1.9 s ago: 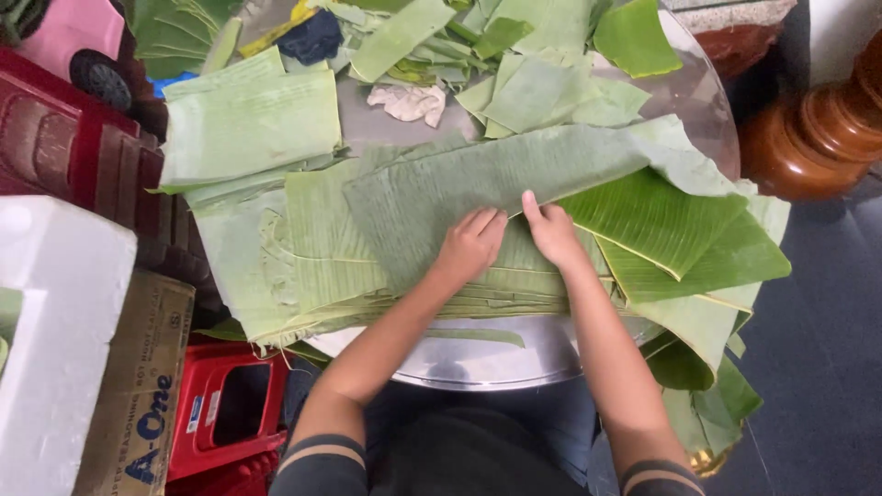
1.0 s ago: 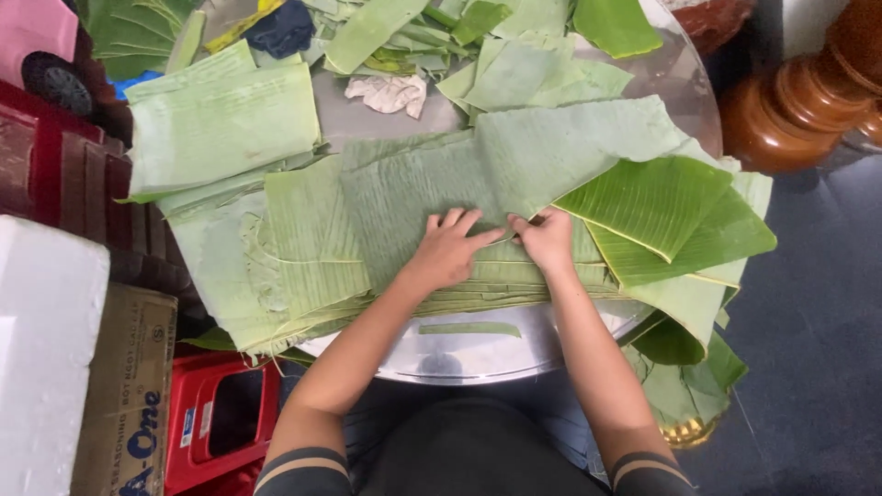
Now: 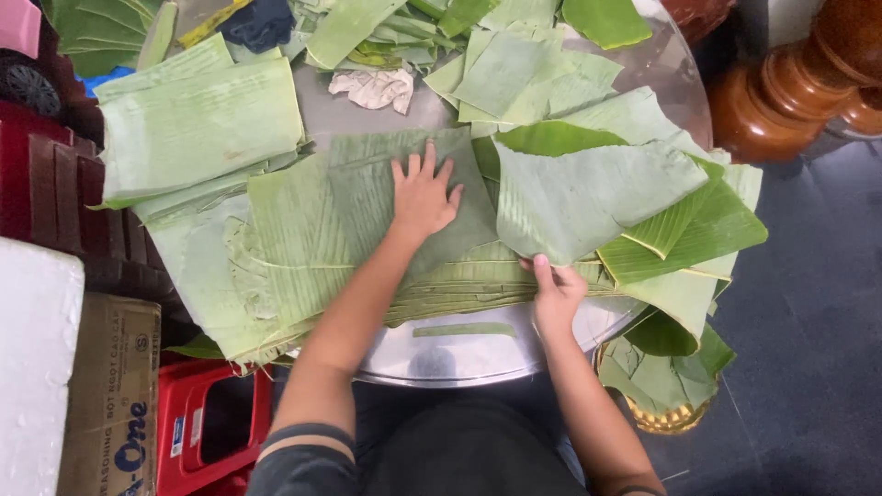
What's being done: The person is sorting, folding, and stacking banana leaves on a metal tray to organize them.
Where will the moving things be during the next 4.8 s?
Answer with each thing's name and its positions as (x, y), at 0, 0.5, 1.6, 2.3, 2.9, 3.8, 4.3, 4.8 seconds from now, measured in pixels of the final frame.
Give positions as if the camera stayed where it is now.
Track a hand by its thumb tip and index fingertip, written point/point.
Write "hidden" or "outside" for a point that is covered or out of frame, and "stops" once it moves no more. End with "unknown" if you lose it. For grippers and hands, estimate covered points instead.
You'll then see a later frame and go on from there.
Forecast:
grey-green banana leaf sheet: (411, 200) (411, 204) (430, 207) (404, 193) (415, 212) (405, 181) (403, 203) (399, 199)
small pale banana leaf tip: (655, 172) (655, 180) (555, 157) (630, 76) (447, 140) (517, 66) stops
left hand: (462, 186)/(453, 161) (469, 189)/(458, 160) (371, 243)/(347, 168) (456, 265)/(463, 227) (368, 233)/(355, 214) (358, 239)/(315, 205) (366, 231)/(324, 182) (469, 239)/(491, 219)
right hand: (540, 258)/(539, 252) (612, 325)/(600, 319) (532, 196)/(516, 204) (643, 101)/(645, 92) (488, 126)/(507, 149) (488, 183)/(490, 184) (369, 307)/(371, 308) (392, 326)/(389, 329)

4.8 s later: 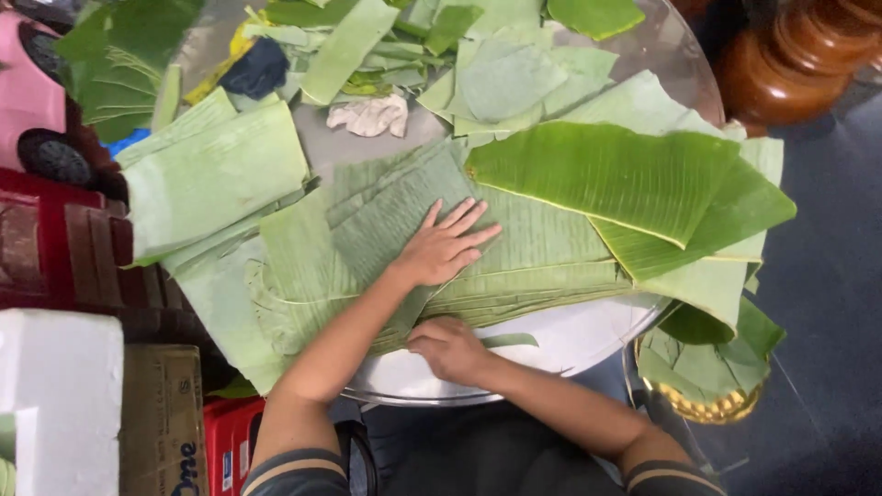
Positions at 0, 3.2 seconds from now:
grey-green banana leaf sheet: (407, 220) (207, 158)
left hand: (479, 252)/(500, 229) (308, 180)/(302, 174)
right hand: (413, 347)/(410, 350) (765, 357)/(773, 368)

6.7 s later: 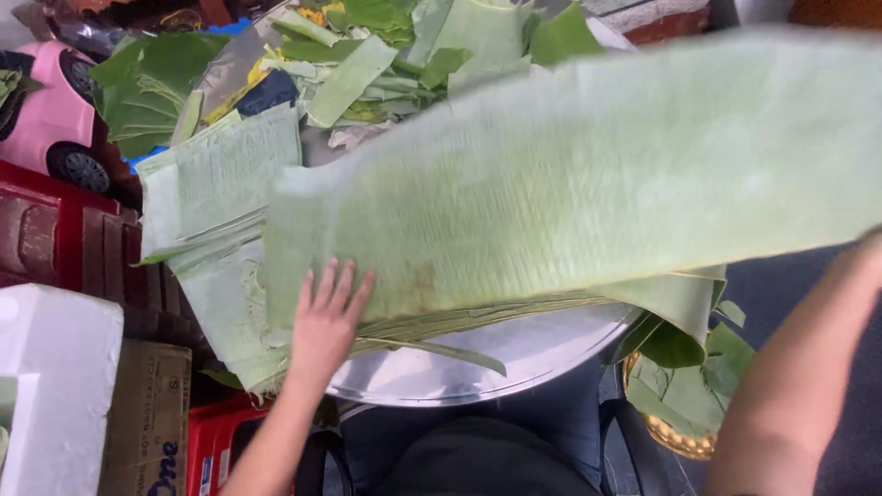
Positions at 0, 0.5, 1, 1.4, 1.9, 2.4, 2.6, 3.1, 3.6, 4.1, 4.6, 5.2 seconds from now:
long pale banana leaf: (579, 186) (506, 240) (502, 237) (503, 239) (504, 239) (509, 240) (513, 242) (514, 242) (504, 240) (502, 241) (506, 236) (572, 233)
left hand: (352, 298)/(374, 277) (350, 355)/(375, 291) (357, 349)/(388, 313) (381, 359)/(401, 305) (404, 351)/(434, 307) (407, 347)/(428, 307) (410, 349)/(431, 308) (409, 348)/(433, 307) (412, 341)/(420, 312) (414, 352)/(432, 312) (433, 329)/(412, 295) (407, 223)/(400, 176)
right hand: outside (767, 282)/(805, 285) (450, 336)/(441, 328) (471, 301)/(471, 309) (474, 302)/(472, 321) (473, 300)/(472, 324) (470, 302)/(468, 326) (470, 297)/(469, 323) (456, 317)/(457, 327) (457, 317)/(457, 340) (458, 309)/(455, 333) (497, 297)/(488, 298)

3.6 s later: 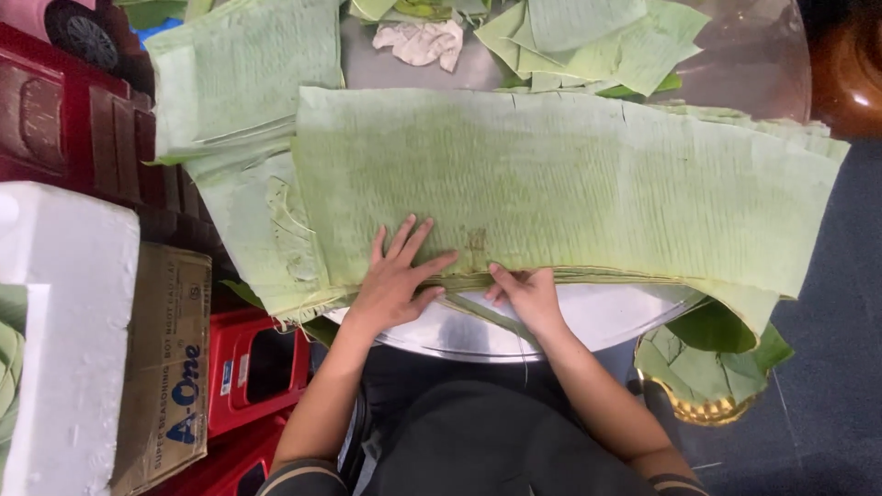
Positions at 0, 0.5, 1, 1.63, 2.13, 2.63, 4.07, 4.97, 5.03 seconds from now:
long pale banana leaf: (565, 190) (562, 191) (570, 188) (650, 196) (693, 179) (693, 183) (802, 342) (588, 188) (590, 189)
square pale banana leaf piece: hidden hidden hidden (419, 182) (444, 168) (437, 156) (452, 161) (447, 95) (447, 95)
left hand: (445, 289)/(458, 259) (444, 299)/(470, 259) (470, 281)/(449, 237) (452, 152)/(450, 92) (484, 161)/(487, 114) (531, 223)/(558, 209) (500, 245)/(512, 235) (383, 212)/(352, 165) (400, 218)/(375, 176)
right hand: (492, 266)/(491, 277) (494, 267)/(491, 292) (499, 261)/(492, 286) (543, 253)/(532, 252) (588, 202)/(579, 211) (587, 219)/(579, 229) (860, 277)/(843, 280) (538, 230)/(538, 233) (540, 230)/(541, 233)

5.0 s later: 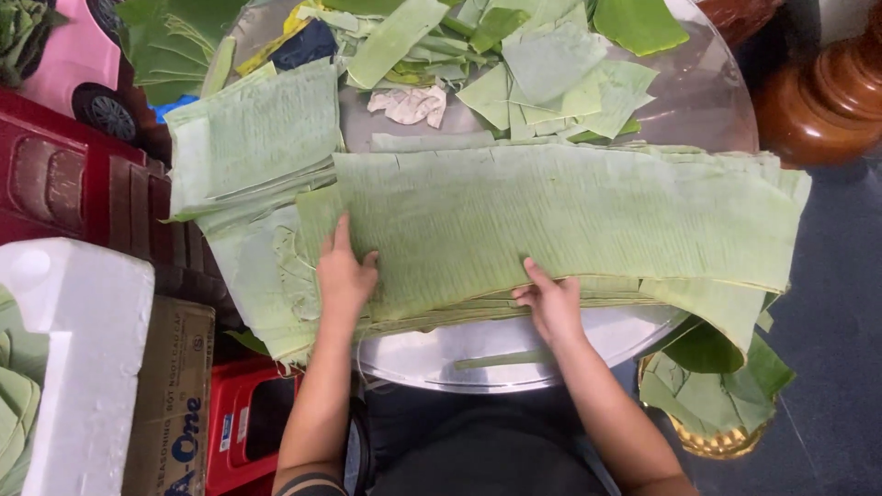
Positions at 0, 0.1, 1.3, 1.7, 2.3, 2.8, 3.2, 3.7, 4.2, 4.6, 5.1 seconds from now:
long pale banana leaf: (565, 223) (566, 223) (610, 229) (645, 230) (666, 219) (650, 314) (718, 364) (852, 293) (828, 277) (822, 268) (788, 263)
square pale banana leaf piece: (430, 142) (430, 142) (430, 142) (430, 142) (430, 142) (430, 142) (430, 142) (449, 197) (452, 192) (431, 149) (258, 111)
square leaf piece with brown spot: hidden hidden (413, 225) (442, 234) (430, 223) (424, 219) (442, 227) (446, 216) (445, 212) (430, 149) (258, 111)
left hand: (377, 255)/(347, 214) (393, 260)/(369, 222) (514, 300)/(490, 271) (481, 177)/(473, 152) (525, 256)/(543, 233) (531, 261)/(543, 234) (540, 293)/(558, 246) (495, 259)/(516, 240) (514, 280)/(513, 248) (365, 185)/(381, 197) (309, 158)/(311, 124)
right hand: (523, 265)/(524, 268) (525, 265)/(527, 268) (530, 276)/(529, 296) (559, 279)/(557, 289) (579, 247)/(573, 257) (597, 408)/(593, 427) (711, 451)/(697, 459) (862, 360)/(867, 379) (817, 346)/(807, 380) (811, 338)/(805, 374) (770, 320)/(777, 315)

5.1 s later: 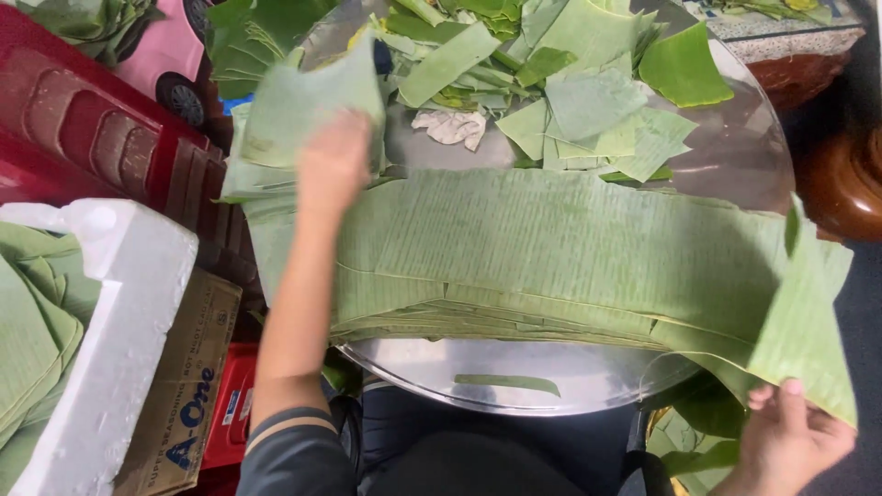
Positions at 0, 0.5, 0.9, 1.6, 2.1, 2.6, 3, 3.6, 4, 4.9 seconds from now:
long pale banana leaf: (806, 324) (626, 308) (574, 299) (574, 262) (574, 265) (620, 255) (692, 281) hidden hidden (760, 318)
square pale banana leaf piece: (314, 110) (319, 131) stops
square leaf piece with brown spot: (314, 110) (330, 129) stops
square ribbed banana leaf piece: hidden hidden hidden hidden hidden (456, 237) (483, 238) (478, 234) (473, 234) (467, 160)
left hand: (351, 157)/(358, 128) (498, 244)/(491, 200) (430, 226)/(417, 180) (524, 342)/(537, 303) (517, 339)/(526, 306) (526, 228)/(518, 200) (544, 252)/(554, 225) (558, 280)/(574, 248) (542, 308)/(573, 264) (427, 212)/(428, 229)
right hand: (781, 379)/(790, 376) (526, 347)/(519, 366) (582, 373)/(572, 361) (596, 292)/(603, 293) (589, 291)/(602, 273) (634, 294)/(648, 280) (661, 297)/(654, 300) unknown

